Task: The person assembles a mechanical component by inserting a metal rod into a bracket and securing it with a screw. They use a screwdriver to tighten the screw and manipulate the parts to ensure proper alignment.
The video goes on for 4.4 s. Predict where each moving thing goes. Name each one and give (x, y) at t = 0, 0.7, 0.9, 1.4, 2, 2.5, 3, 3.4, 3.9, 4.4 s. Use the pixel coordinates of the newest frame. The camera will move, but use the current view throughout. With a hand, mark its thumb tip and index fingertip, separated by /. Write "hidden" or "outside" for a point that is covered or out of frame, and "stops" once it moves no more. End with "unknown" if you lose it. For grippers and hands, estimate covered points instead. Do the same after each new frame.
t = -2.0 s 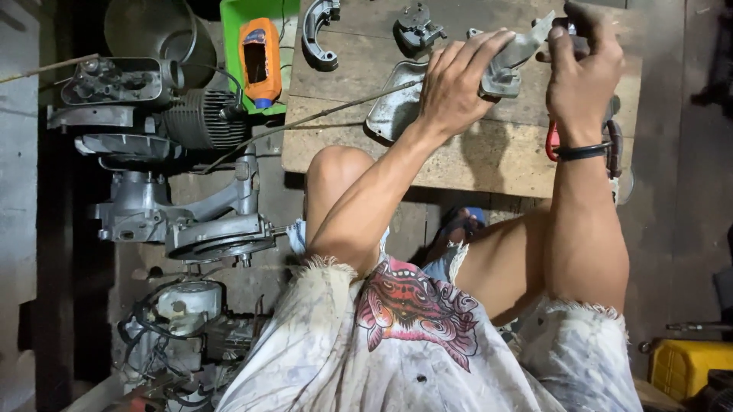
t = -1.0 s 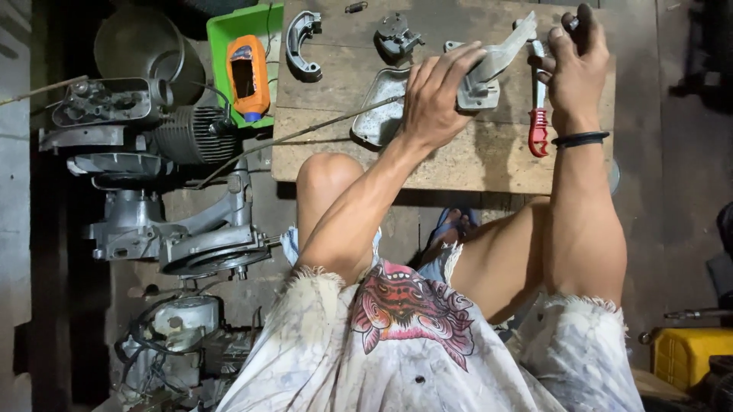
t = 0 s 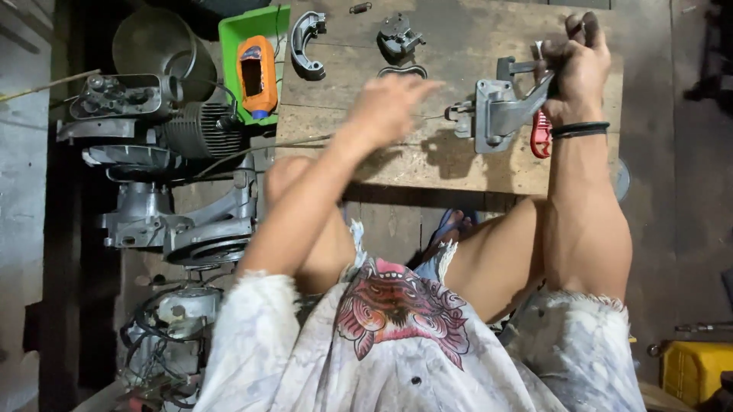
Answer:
grey metal brake pedal bracket with attached cable rod: (499, 114) (531, 119) (539, 121) (541, 120) (544, 117) (541, 116) (545, 118) (546, 120) (551, 118) (552, 121)
left hand: (412, 118)/(446, 83) (362, 126)/(366, 124) (363, 138)/(373, 122) (360, 130)/(367, 118) (368, 131)/(378, 119) (371, 133)/(373, 116) (369, 130)/(370, 117) (376, 133)/(380, 119) (384, 123)/(388, 109) (397, 125)/(398, 112)
right hand: (550, 52)/(576, 27) (596, 61)/(627, 31) (611, 65)/(647, 20) (621, 63)/(660, 21) (624, 64)/(671, 19) (634, 57)/(686, 13) (644, 59)/(703, 8) (643, 62)/(702, 6) (655, 61)/(712, 5) (663, 61)/(718, 4)

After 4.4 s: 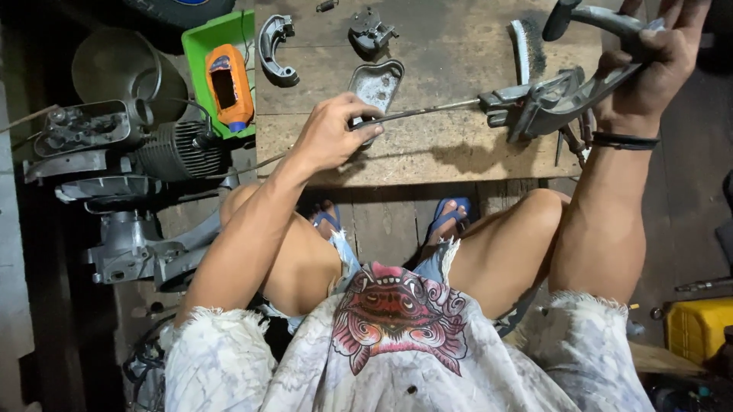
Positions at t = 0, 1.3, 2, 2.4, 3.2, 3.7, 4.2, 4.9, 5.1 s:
grey metal brake pedal bracket with attached cable rod: (538, 109) (537, 118) (539, 115) (538, 114) (536, 116) (537, 115) (527, 121) stops
left hand: (380, 129)/(380, 115) (394, 145)/(397, 137) (395, 143)/(410, 132) (395, 146)/(402, 134) (399, 143)/(402, 136) (400, 142)/(406, 132) (400, 141)/(401, 135) stops
right hand: (643, 34)/outside (646, 24)/outside (670, 26)/outside (677, 25)/outside (676, 24)/outside (665, 26)/outside (643, 17)/outside stops

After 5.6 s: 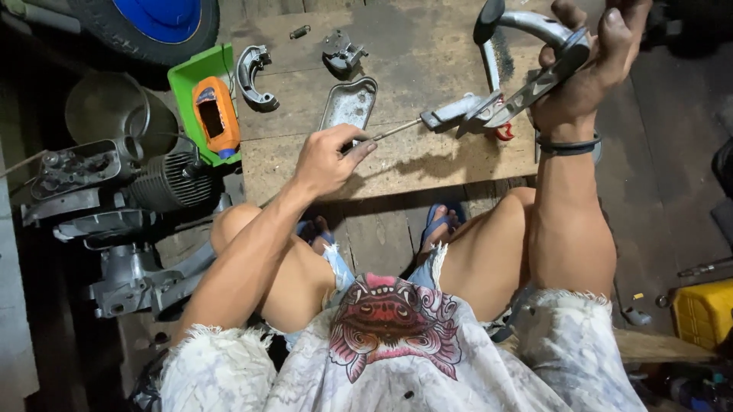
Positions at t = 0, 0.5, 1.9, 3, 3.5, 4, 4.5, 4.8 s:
grey metal brake pedal bracket with attached cable rod: (493, 111) (482, 124) (470, 88) (400, 76) (429, 81) (516, 86) (528, 103) (495, 99)
left hand: (373, 147)/(369, 139) (378, 153)/(373, 145) (370, 134)/(359, 128) (284, 118)/(288, 125) (304, 116)/(313, 122) (409, 105)/(395, 107) (427, 101)/(411, 108) (407, 98)/(390, 97)
right hand: (614, 24)/outside (554, 14)/outside (629, 27)/outside outside (558, 15)/outside (659, 27)/outside (654, 42)/(648, 15) (581, 29)/(577, 12)

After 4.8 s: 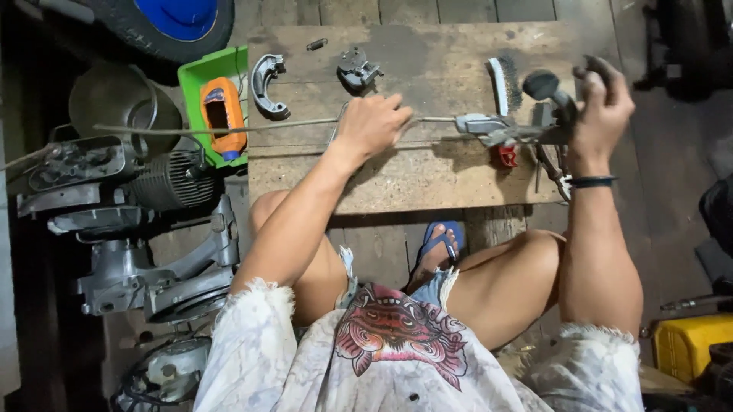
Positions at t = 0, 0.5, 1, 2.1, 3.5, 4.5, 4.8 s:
grey metal brake pedal bracket with attached cable rod: (504, 132) (490, 130) (489, 126) (454, 117) (451, 95) (444, 97) (442, 98)
left hand: (418, 122)/(402, 119) (403, 115)/(392, 121) (414, 119)/(393, 120) (391, 109)/(368, 114) (381, 104)/(368, 103) (385, 107)/(372, 107) (383, 109)/(375, 108)
right hand: (592, 76)/(589, 59) (574, 72)/(557, 74) (535, 82)/(532, 73) (486, 97)/(497, 62) (479, 83)/(489, 51) (474, 80)/(479, 52) (460, 86)/(465, 66)

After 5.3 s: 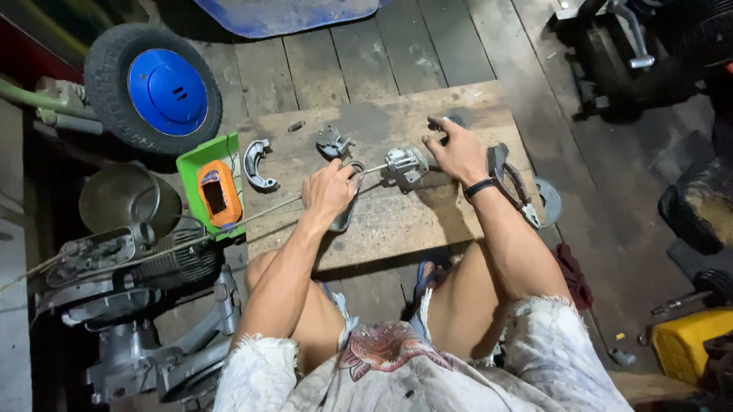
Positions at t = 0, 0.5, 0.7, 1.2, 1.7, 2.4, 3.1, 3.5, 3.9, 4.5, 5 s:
left hand: (359, 179)/(354, 178) (356, 190)/(345, 188) (356, 195)/(349, 193) (358, 200)/(353, 192) (360, 202)/(357, 187) stops

